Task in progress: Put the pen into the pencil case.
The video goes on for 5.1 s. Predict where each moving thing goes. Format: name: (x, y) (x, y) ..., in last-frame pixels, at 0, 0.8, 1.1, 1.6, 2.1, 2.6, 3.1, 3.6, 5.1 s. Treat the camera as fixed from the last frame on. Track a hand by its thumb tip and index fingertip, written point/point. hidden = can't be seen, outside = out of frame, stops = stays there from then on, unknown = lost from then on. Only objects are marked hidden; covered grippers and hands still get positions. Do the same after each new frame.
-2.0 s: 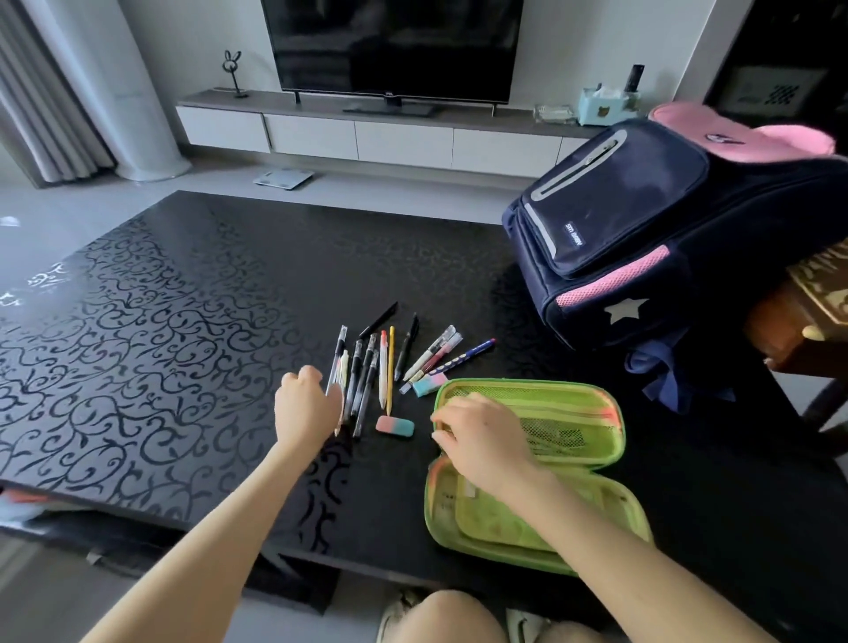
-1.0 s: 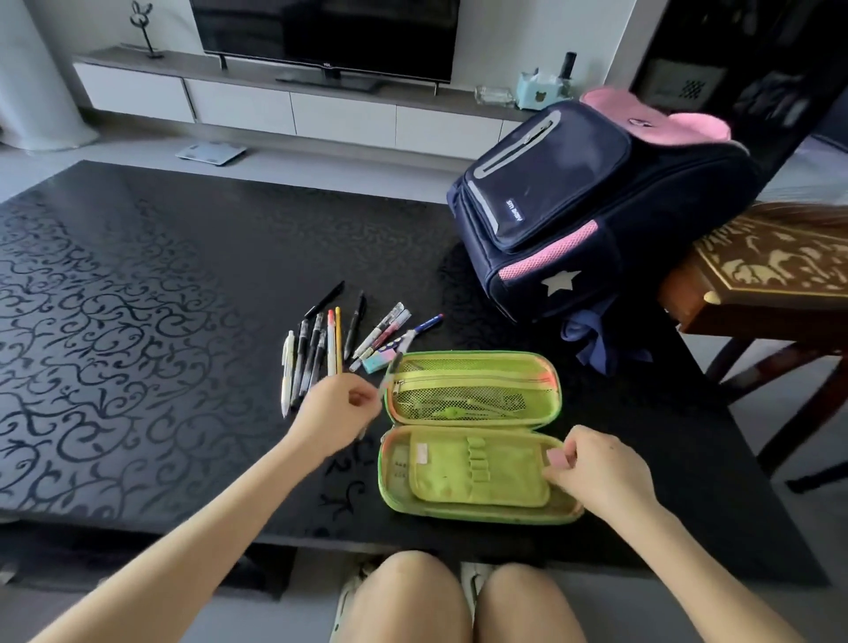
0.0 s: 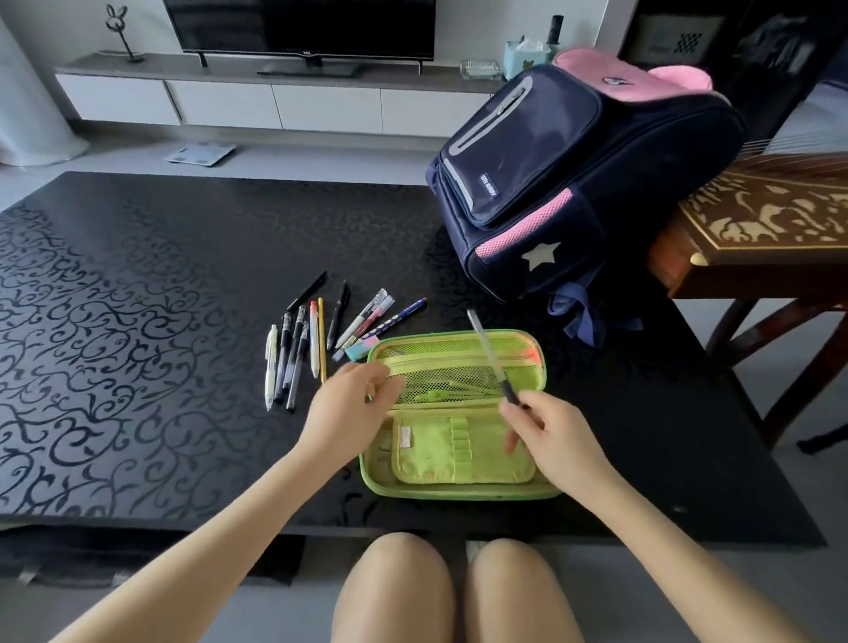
clear gel pen with black grip: (493, 361) (422, 422) (427, 423) (437, 425) stops
blue dotted pencil: (395, 320) (395, 320) (395, 320) (395, 320) (406, 311) (408, 413) (408, 416) (370, 441) (448, 458)
left hand: (401, 374)/(395, 369) (367, 439)/(400, 424) (429, 432)/(451, 415) (343, 346)/(343, 343) (383, 313)/(376, 313) (416, 424)/(417, 414) (359, 376)/(368, 374) (334, 439)/(344, 432) (297, 376)/(285, 409)
right hand: (497, 407)/(500, 426) (497, 437)/(496, 439) (495, 438)/(495, 429) (494, 435)/(487, 416) (496, 429)/(486, 415) (486, 430)/(483, 413) (460, 417)/(453, 409) (509, 427)/(507, 410) (466, 414)/(463, 399)

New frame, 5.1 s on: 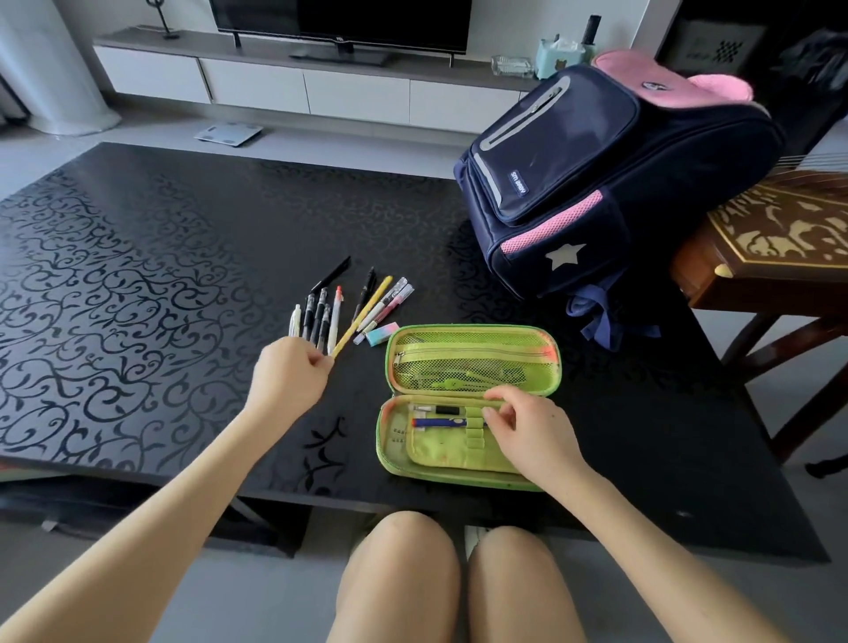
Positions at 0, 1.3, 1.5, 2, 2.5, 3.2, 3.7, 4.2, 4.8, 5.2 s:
yellow pencil: (360, 318) (362, 429) (389, 432) (490, 436) (475, 443) stops
white retractable pen: (295, 323) (295, 323) (295, 323) (295, 323) (297, 336) (457, 348) (464, 442) (417, 436) (464, 441) (475, 441)
left hand: (321, 353)/(308, 384) (362, 431)/(388, 414) (378, 434)/(405, 424) (461, 441)/(451, 438) (296, 373)/(279, 371) (429, 397)/(431, 408) (427, 438)/(434, 432) (375, 439)/(383, 437) (401, 458)/(409, 456) (439, 441)/(437, 443)
right hand: (482, 403)/(479, 389) (520, 417)/(512, 421) (519, 417)/(510, 424) (510, 422)/(503, 424) (482, 411)/(476, 421) (462, 377)/(449, 386) (463, 441)/(465, 454) (524, 439)/(518, 423) (516, 439)/(514, 418) (531, 442)/(513, 423)

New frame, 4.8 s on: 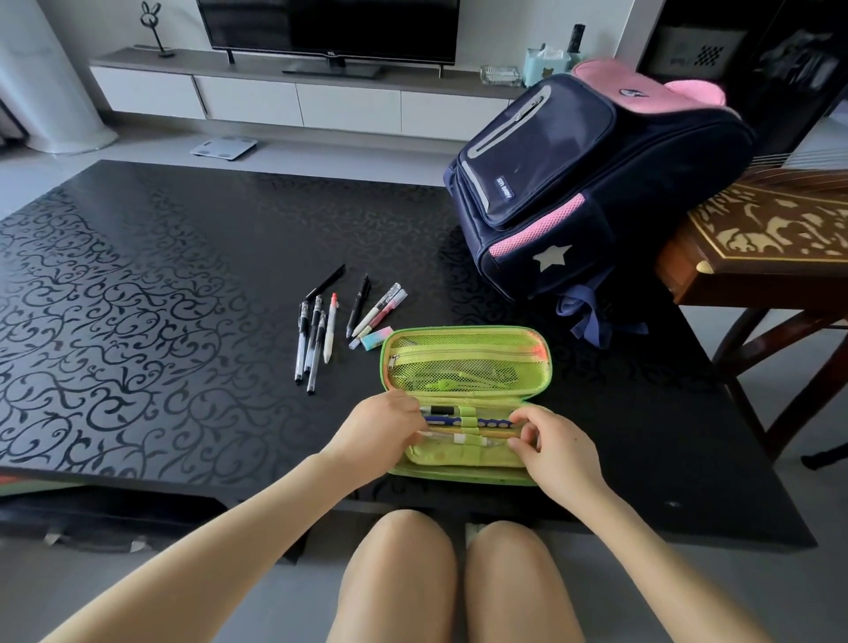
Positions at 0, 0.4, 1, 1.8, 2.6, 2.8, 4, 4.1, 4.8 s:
red pen with translucent cap: (380, 317) (380, 317) (380, 317) (394, 312) (453, 427) (408, 443) (430, 448) (440, 450) (456, 452)
left hand: (397, 459)/(404, 456) (433, 441)/(431, 442) (430, 421)/(417, 423) (347, 339)/(359, 344) (412, 426)/(419, 422) (373, 445)/(379, 436) (351, 469)/(369, 477) (377, 471)/(395, 475) (360, 362)/(351, 369)
right hand: (508, 437)/(506, 416) (523, 439)/(505, 420) (533, 440)/(503, 417) (499, 397)/(490, 392) (489, 416)/(493, 439) (544, 413)/(553, 447) (527, 431)/(522, 431) (528, 434)/(522, 432) (473, 380)/(468, 383)

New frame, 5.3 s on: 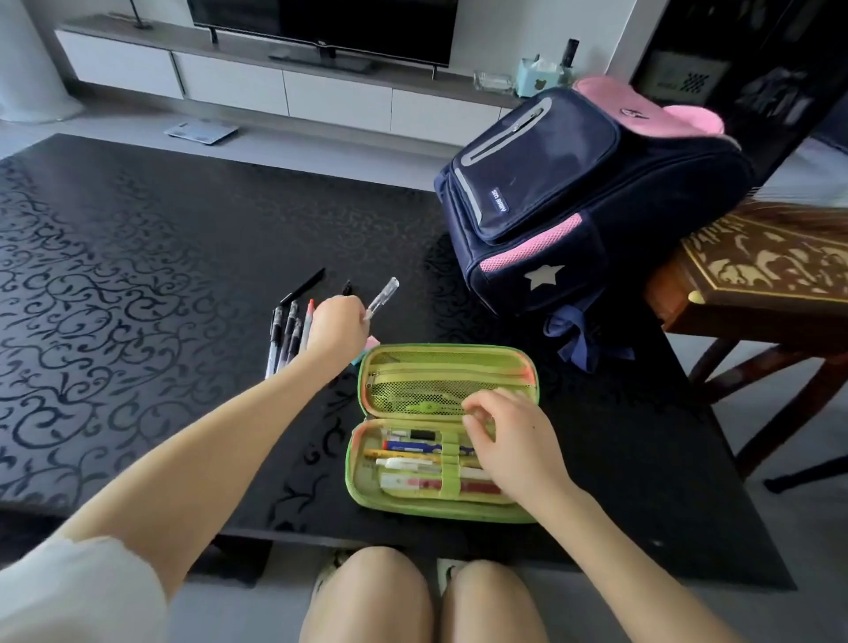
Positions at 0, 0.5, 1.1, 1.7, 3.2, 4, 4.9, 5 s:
white gel pen with clear cap: (376, 302) (447, 495) (423, 504) (423, 504) (423, 504) hidden hidden hidden
black retractable pen: (346, 289) (346, 289) (346, 289) (313, 327) (441, 495) (458, 492) stops
clear gel pen with black cap: (274, 341) (274, 341) (274, 341) (277, 343) (412, 497) (447, 503) stops
bunch of black and white pens: (295, 333) (295, 333) (295, 333) (295, 333) (295, 333) (300, 341) (463, 426) (468, 446)
left hand: (367, 317)/(360, 325) (418, 495)/(417, 495) (291, 373)/(285, 369) (276, 365)/(258, 357) (403, 496)/(390, 492) (312, 345)/(278, 341) (442, 429)/(428, 438) (442, 444)/(440, 445)
right hand: (464, 408)/(459, 397) (471, 485)/(466, 478) (424, 428)/(418, 437) (330, 301)/(340, 295) (453, 480)/(431, 467) (389, 417)/(380, 407) (480, 427)/(482, 392) (496, 444)/(496, 428)

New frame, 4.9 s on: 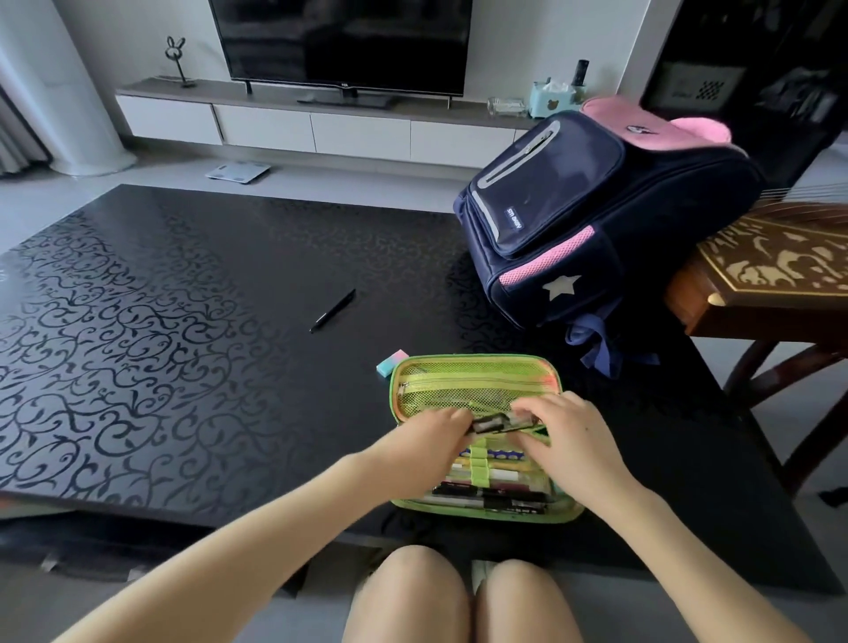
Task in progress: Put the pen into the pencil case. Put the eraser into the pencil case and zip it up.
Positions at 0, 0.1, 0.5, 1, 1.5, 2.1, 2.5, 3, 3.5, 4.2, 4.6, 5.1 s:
pink and blue block eraser: (391, 363) (391, 363) (391, 363) (391, 363) (391, 363) (391, 363) (391, 363) (391, 363) (391, 363) (392, 357) (517, 424) (555, 457)
bunch of black and white pens: (488, 424) (494, 444) (455, 432) (474, 452) stops
slim black pen: (333, 310) (333, 310) (333, 310) (333, 310) (337, 308) (489, 435) (466, 455) (480, 459) stops
left hand: (470, 432)/(457, 440) (470, 447)/(468, 448) (461, 432)/(447, 451) (437, 402)/(458, 402) (331, 320)/(317, 317) (455, 433)/(459, 428) (435, 430)/(441, 400) (442, 412)/(449, 410) (443, 420)/(445, 414) (401, 344)/(383, 365) (540, 427)/(522, 413) (514, 473)/(514, 425)
right hand: (505, 429)/(506, 396) (521, 445)/(521, 431) (517, 473)/(514, 458) (506, 441)/(500, 432) (471, 391)/(467, 393) (499, 433)/(490, 400) (497, 459)/(489, 452) (495, 423)/(494, 409) (497, 422)/(500, 418) (505, 411)/(498, 405) (525, 406)/(519, 404) (547, 449)/(543, 436)

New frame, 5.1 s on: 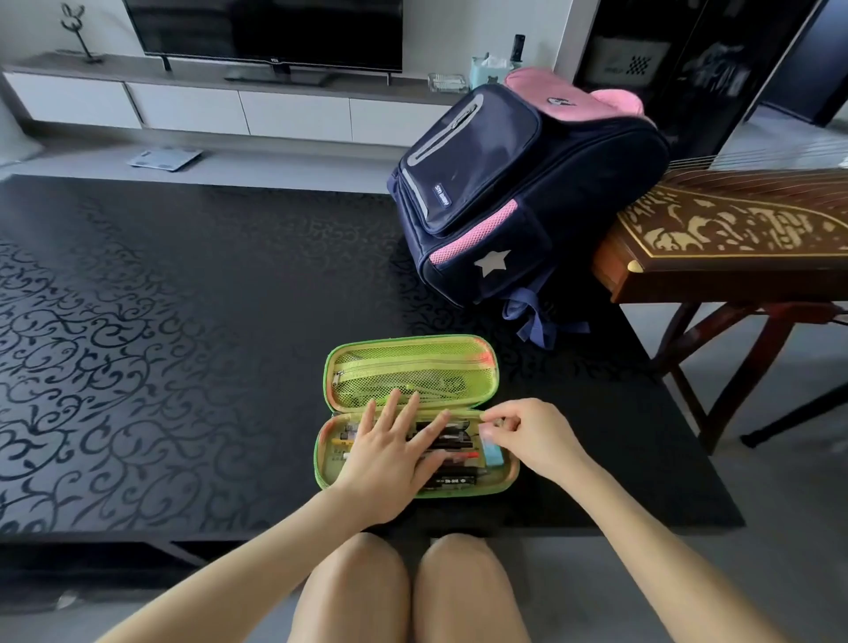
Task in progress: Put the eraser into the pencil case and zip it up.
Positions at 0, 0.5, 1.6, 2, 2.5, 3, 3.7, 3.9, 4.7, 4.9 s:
green pencil case: (415, 416) (417, 418) (423, 434) (416, 438) (415, 436) (415, 435) (406, 427) (418, 426) (401, 433) (406, 440)
left hand: (443, 451)/(448, 403) (346, 364)/(318, 333) (419, 485)/(415, 385) (407, 480)/(411, 399) (341, 384)/(358, 403) (283, 431)/(297, 438) (368, 444)/(370, 439) (358, 475)/(385, 374) (363, 488)/(372, 381) (361, 488)/(380, 385)
right hand: (481, 424)/(478, 411) (482, 360)/(492, 341) (449, 461)/(469, 427) (440, 484)/(459, 442) (426, 485)/(421, 408) (424, 481)/(424, 406) (422, 473)/(414, 406) (408, 452)/(429, 486) (500, 435)/(508, 445) (474, 394)/(484, 403)

